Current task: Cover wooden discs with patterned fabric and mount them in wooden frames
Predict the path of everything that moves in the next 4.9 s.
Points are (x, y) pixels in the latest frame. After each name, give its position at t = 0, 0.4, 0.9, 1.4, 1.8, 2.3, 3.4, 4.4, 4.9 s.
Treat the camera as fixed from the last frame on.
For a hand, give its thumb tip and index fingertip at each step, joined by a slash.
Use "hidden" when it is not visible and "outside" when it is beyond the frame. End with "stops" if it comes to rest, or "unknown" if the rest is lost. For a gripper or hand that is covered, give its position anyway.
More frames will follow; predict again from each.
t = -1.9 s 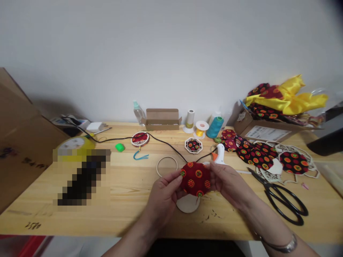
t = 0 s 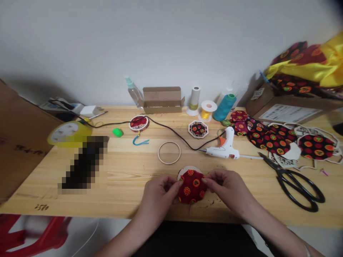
red patterned fabric piece: (191, 186) (191, 183) (191, 182) (191, 181) (191, 182) (194, 174) (195, 187) (192, 181) (191, 182)
left hand: (181, 180)/(179, 188) (181, 177)/(178, 186) (181, 175)/(178, 184) (180, 176)/(178, 184) (180, 175)/(178, 184) (181, 178)/(182, 179) (181, 188)/(182, 191) (178, 176)/(178, 182) (173, 172)/(170, 164)
right hand: (203, 178)/(205, 186) (202, 174)/(204, 181) (202, 171)/(204, 179) (202, 170)/(204, 178) (201, 170)/(204, 178) (206, 171)/(208, 180) (211, 180)/(214, 189) (202, 170)/(204, 176) (205, 166)/(205, 165)

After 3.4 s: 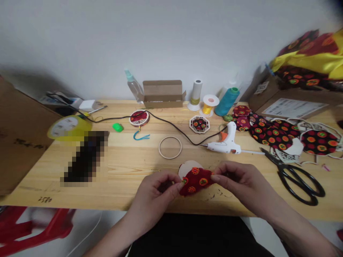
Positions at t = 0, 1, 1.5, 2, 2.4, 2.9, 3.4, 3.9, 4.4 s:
left hand: (182, 182)/(183, 185) (178, 170)/(179, 176) (174, 167)/(171, 159) (190, 182)/(198, 174) (191, 180)/(196, 171) (177, 174)/(187, 165) (182, 179)/(188, 170) (182, 180)/(188, 170) (168, 172)/(166, 158)
right hand: (212, 174)/(215, 182) (203, 164)/(204, 170) (206, 160)/(206, 160) (207, 184)/(194, 177) (209, 183)/(193, 177) (213, 178)/(197, 168) (192, 221)/(186, 168) (191, 218)/(186, 168) (192, 193)/(196, 155)

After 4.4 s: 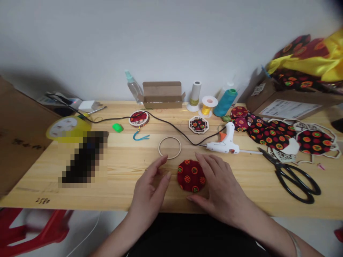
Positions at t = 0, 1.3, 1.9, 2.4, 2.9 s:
red patterned fabric piece: (191, 176) (190, 176) (195, 178) (198, 185) (199, 182)
left hand: (168, 172)/(166, 158) (184, 173)/(177, 157) (193, 172)/(194, 165) (201, 175)/(203, 177) (201, 176)/(204, 170)
right hand: (192, 193)/(195, 155) (195, 187)/(195, 156) (205, 172)/(200, 170) (205, 178)/(202, 181) (206, 175)/(203, 178)

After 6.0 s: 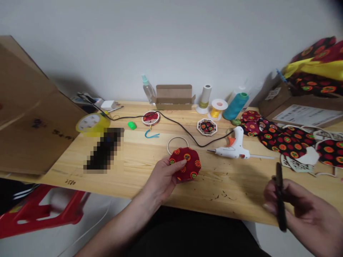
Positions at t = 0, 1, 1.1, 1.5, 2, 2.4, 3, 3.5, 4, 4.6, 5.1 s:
red patterned fabric piece: (185, 164) (190, 171) (191, 172) (192, 173) (193, 173) (193, 173) (192, 174) (191, 175) (193, 178) (194, 181) (194, 182)
large black scissors: (280, 196) (221, 183) (220, 183) (219, 183) (220, 183) (220, 184) (221, 185) (225, 185) stops
left hand: (189, 160)/(189, 154) (197, 172)/(195, 161) (197, 172)/(195, 161) (198, 173)/(196, 162) (199, 172)/(197, 162) (198, 173)/(197, 161) (198, 175)/(196, 164) (197, 176)/(196, 165) (200, 179)/(199, 168) (201, 183)/(203, 172) (200, 185)/(202, 174)
right hand: (261, 196)/(268, 196) (217, 196)/(226, 195) (216, 194)/(225, 193) (213, 191)/(222, 191) (214, 190)/(223, 191) (216, 190)/(222, 192) (215, 187)/(225, 194) (219, 188)/(232, 194) (218, 196)/(233, 196) (218, 194)/(234, 195) (219, 193)/(236, 196)

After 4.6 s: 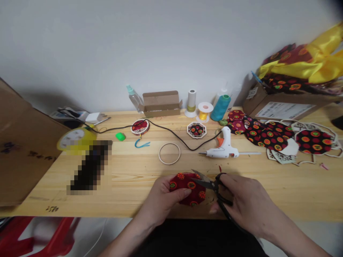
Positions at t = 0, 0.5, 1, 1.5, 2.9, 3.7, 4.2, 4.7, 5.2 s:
red patterned fabric piece: (188, 188) (188, 190) (188, 191) (189, 193) (192, 182) (186, 180) (188, 182) stops
large black scissors: (219, 188) (219, 188) (222, 189) (227, 190) (220, 171) (220, 190) (217, 189) (217, 188) (220, 188)
left hand: (194, 190)/(195, 177) (194, 192)/(195, 180) (194, 194)/(197, 183) (194, 194)/(197, 184) (199, 187)/(198, 176) (192, 181)/(191, 172) (195, 182)/(193, 174) stops
right hand: (213, 198)/(228, 197) (214, 197)/(230, 198) (216, 195)/(229, 196) (217, 195)/(231, 202) (200, 178)/(211, 178) (214, 209)/(221, 200) (214, 204)/(220, 197) (213, 202)/(222, 197) (221, 198)/(223, 202)

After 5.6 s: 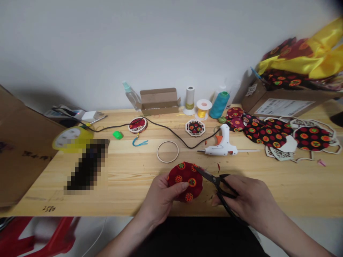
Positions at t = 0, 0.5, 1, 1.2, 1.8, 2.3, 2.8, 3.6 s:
red patterned fabric piece: (185, 182) (187, 185) (186, 185) (186, 185) (183, 183) (189, 189) (185, 185) (190, 188)
large black scissors: (220, 185) (222, 186) (224, 187) (229, 186) (229, 196) (223, 189) (233, 187) (224, 190)
left hand: (192, 183)/(191, 174) (193, 187)/(193, 176) (192, 187)/(192, 176) (192, 187)/(192, 175) (189, 184)/(189, 175) (195, 193)/(196, 182) (191, 186)/(192, 176) (196, 189)/(197, 180)
right hand: (215, 194)/(227, 196) (215, 200)/(230, 196) (218, 200)/(232, 195) (223, 198)/(238, 195) (225, 215)/(232, 208) (215, 211)/(227, 199) (227, 203)/(240, 197) (216, 209)/(229, 200)

